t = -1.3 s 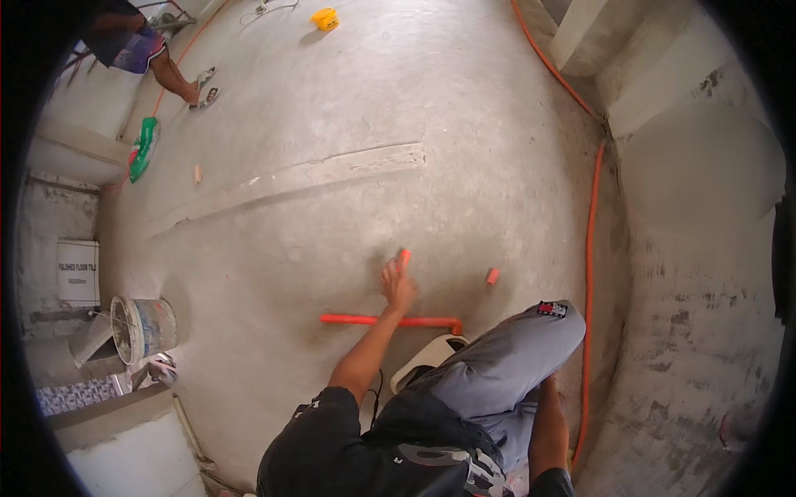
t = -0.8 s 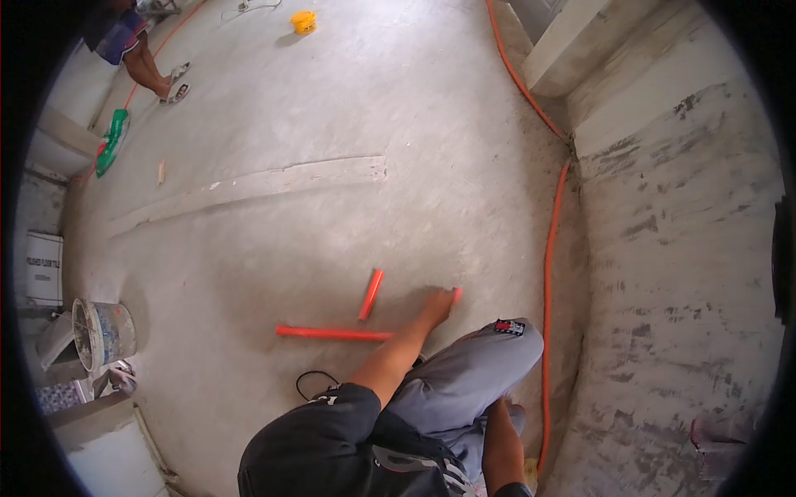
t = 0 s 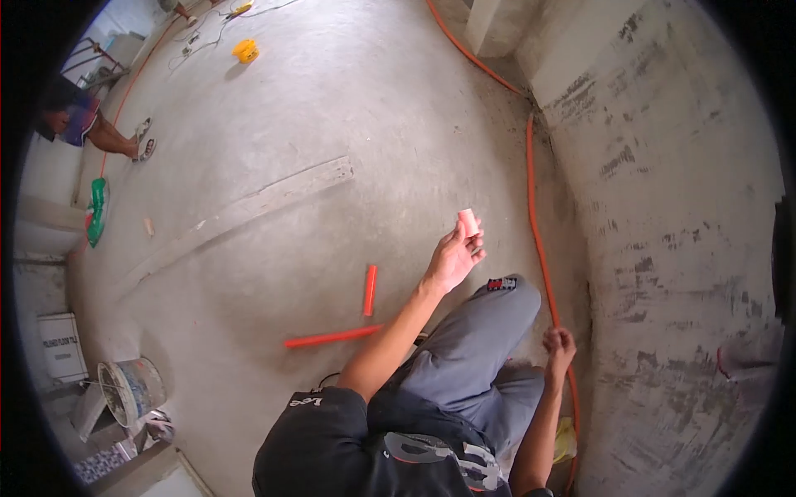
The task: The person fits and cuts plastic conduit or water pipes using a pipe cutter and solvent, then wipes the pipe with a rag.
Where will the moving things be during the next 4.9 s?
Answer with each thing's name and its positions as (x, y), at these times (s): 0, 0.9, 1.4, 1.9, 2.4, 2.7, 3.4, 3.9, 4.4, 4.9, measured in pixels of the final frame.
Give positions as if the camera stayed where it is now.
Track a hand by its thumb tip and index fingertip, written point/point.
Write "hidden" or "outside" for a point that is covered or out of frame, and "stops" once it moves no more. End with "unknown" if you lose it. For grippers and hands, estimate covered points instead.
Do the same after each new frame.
short orange pipe stub: (468, 222) (529, 343) (516, 383) (504, 364) (508, 346) (516, 360) (521, 373) (517, 347) (545, 370) (557, 381)
long orange pipe with elbow: (352, 334) (352, 334) (352, 334) (352, 334) (352, 334) (352, 334) (353, 330) (377, 355) (441, 400) (461, 419)
left hand: (455, 225)/(474, 225) (508, 328)/(531, 325) (502, 360)/(503, 362) (502, 370)/(508, 333) (502, 347)/(501, 333) (386, 274)/(370, 268) (402, 324)/(400, 311) (446, 315)/(436, 288) (509, 357)/(507, 315) (538, 382)/(534, 350)
right hand: (555, 332)/(553, 331) (534, 349)/(540, 341) (523, 400)/(525, 392) (539, 364)/(540, 359) (503, 358)/(516, 338) (513, 369)/(520, 354) (517, 381)/(527, 366) (508, 353)/(522, 339) (536, 373)/(554, 366) (542, 380)/(562, 367)

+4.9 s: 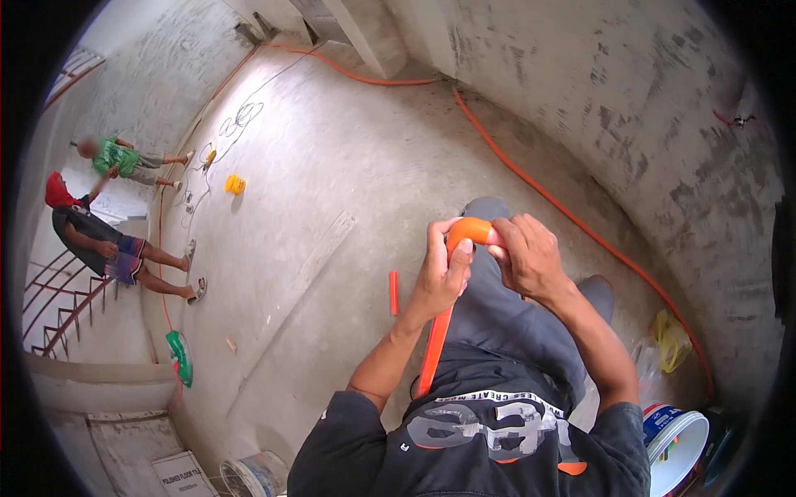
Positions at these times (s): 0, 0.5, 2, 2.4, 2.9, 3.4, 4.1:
short orange pipe stub: (496, 236) (489, 237) (267, 127) (323, 139) (373, 162) (426, 136) (483, 88)
long orange pipe with elbow: (442, 317) (438, 309) (358, 231) (415, 240) (457, 238) (500, 224) (525, 243)
left hand: (468, 244)/(464, 227) (447, 232)/(460, 215) (224, 169)/(248, 143) (299, 127)/(328, 142) (355, 151)/(379, 164) (401, 126)/(443, 110) (469, 91)/(493, 83)
right hand: (492, 247)/(495, 223) (481, 257)/(501, 224) (446, 311)/(446, 294) (507, 332)/(504, 301) (540, 329)/(537, 315) (544, 329)/(523, 318) (576, 348)/(532, 335)

